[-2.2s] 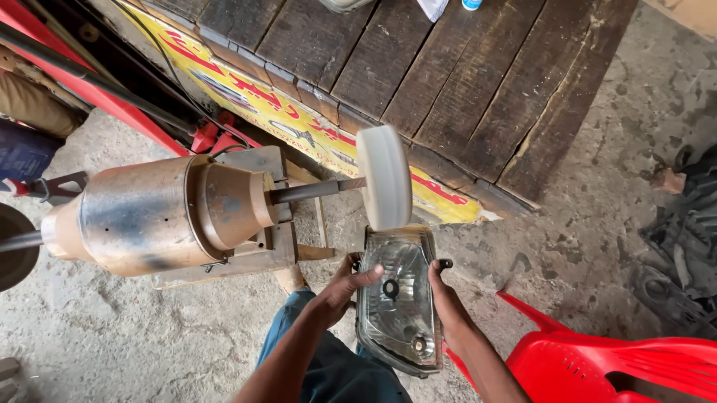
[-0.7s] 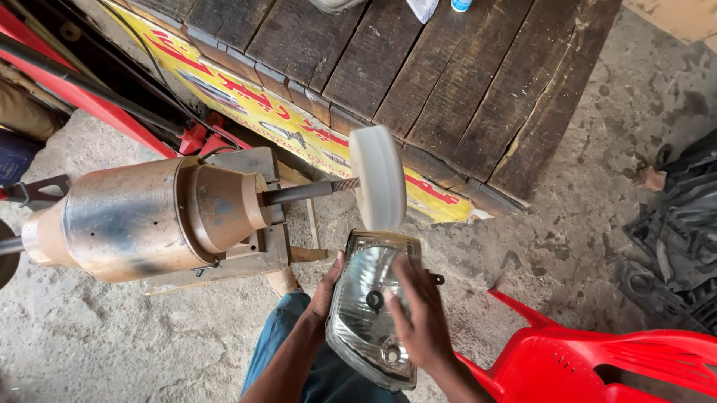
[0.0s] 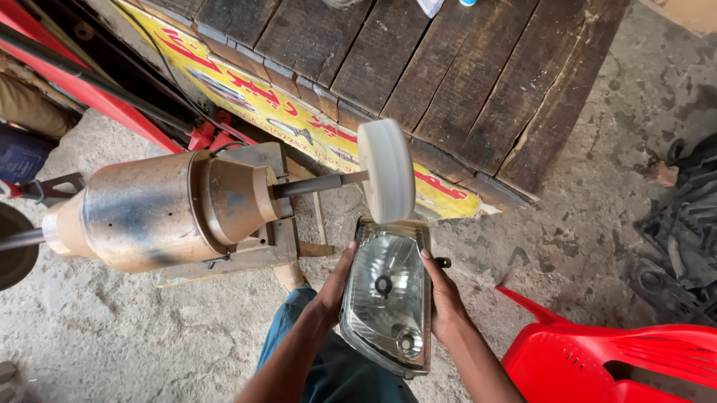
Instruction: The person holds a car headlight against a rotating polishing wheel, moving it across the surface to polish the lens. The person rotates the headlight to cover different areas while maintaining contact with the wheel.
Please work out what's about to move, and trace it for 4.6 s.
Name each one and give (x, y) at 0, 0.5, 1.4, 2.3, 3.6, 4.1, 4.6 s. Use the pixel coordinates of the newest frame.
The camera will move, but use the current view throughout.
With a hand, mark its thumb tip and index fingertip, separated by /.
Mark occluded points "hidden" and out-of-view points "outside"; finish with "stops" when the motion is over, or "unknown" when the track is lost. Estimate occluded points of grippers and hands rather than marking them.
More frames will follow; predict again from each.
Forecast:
clear-lens car headlight: (388, 297) (372, 292) (390, 309) (379, 306) (370, 285) (395, 283) (396, 278)
left hand: (351, 241)/(389, 255) (350, 265)/(359, 264) (362, 280)/(375, 277) (359, 277)/(361, 273) (341, 244)/(352, 257) (374, 240)/(376, 252) (371, 231)/(379, 248)
right hand: (423, 251)/(412, 260) (399, 249)/(404, 258) (429, 257)/(422, 263) (417, 255)/(417, 262) (395, 225)/(401, 246) (416, 222)/(421, 244) (405, 217)/(411, 237)

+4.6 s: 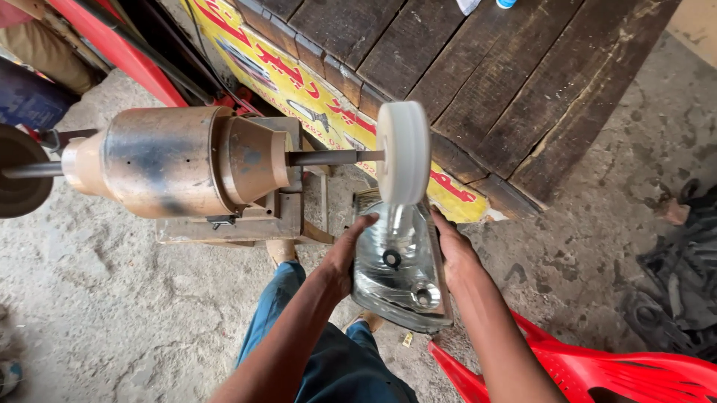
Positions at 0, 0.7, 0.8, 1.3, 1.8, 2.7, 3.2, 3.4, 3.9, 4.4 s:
clear-lens car headlight: (399, 263) (384, 255) (392, 258) (400, 265) (383, 250) (377, 247) (380, 245) (383, 250) (379, 291) (408, 284)
left hand: (382, 210)/(386, 232) (361, 216)/(367, 235) (377, 214)/(381, 233) (394, 226)/(370, 232) (365, 210)/(368, 229) (352, 217)/(358, 232) (356, 213)/(366, 228) (361, 221)/(373, 234) (356, 276)/(368, 260) (396, 262)/(364, 243)
right hand: (417, 204)/(419, 227) (410, 214)/(410, 232) (430, 220)/(423, 237) (429, 238)/(424, 251) (414, 213)/(411, 225) (406, 216)/(406, 224) (408, 215)/(409, 220) (409, 219)/(412, 223) (414, 254)/(416, 246) (452, 268)/(445, 265)

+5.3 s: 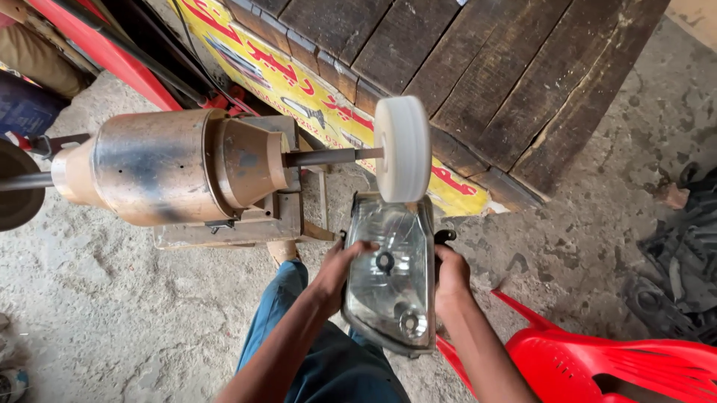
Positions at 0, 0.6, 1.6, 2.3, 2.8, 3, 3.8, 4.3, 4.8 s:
clear-lens car headlight: (391, 271) (392, 257) (398, 251) (421, 252) (376, 242) (383, 239) (376, 250) (373, 269) (381, 242)
left hand: (373, 251)/(364, 245) (376, 219)/(375, 231) (381, 209)/(386, 227) (412, 215)/(401, 224) (355, 214)/(362, 227) (364, 206)/(371, 225) (360, 219)/(371, 230) (362, 231)/(372, 240) (336, 199)/(350, 217)
right hand: (426, 249)/(424, 245) (419, 229)/(421, 232) (431, 222)/(433, 228) (449, 230)/(446, 237) (405, 213)/(407, 215) (409, 207)/(410, 211) (426, 237)/(424, 247) (427, 219)/(424, 228) (438, 229)/(436, 249)

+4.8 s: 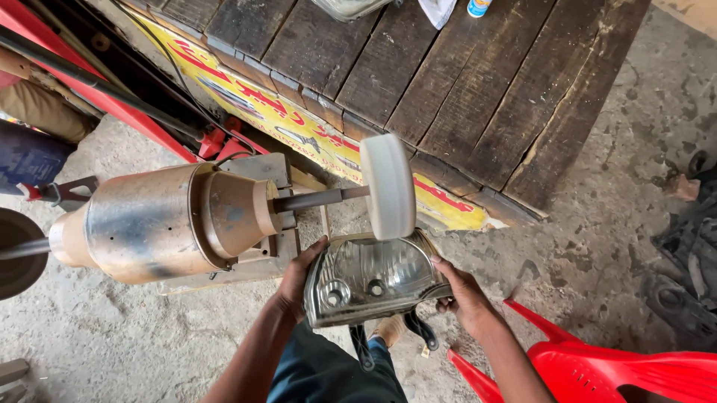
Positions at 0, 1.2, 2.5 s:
clear-lens car headlight: (374, 279) (392, 266) (398, 262)
left hand: (326, 240)/(341, 256) (349, 242)/(349, 243) (356, 228)/(356, 239)
right hand: (431, 261)/(432, 279) (449, 254)/(460, 281) (453, 241)/(463, 274)

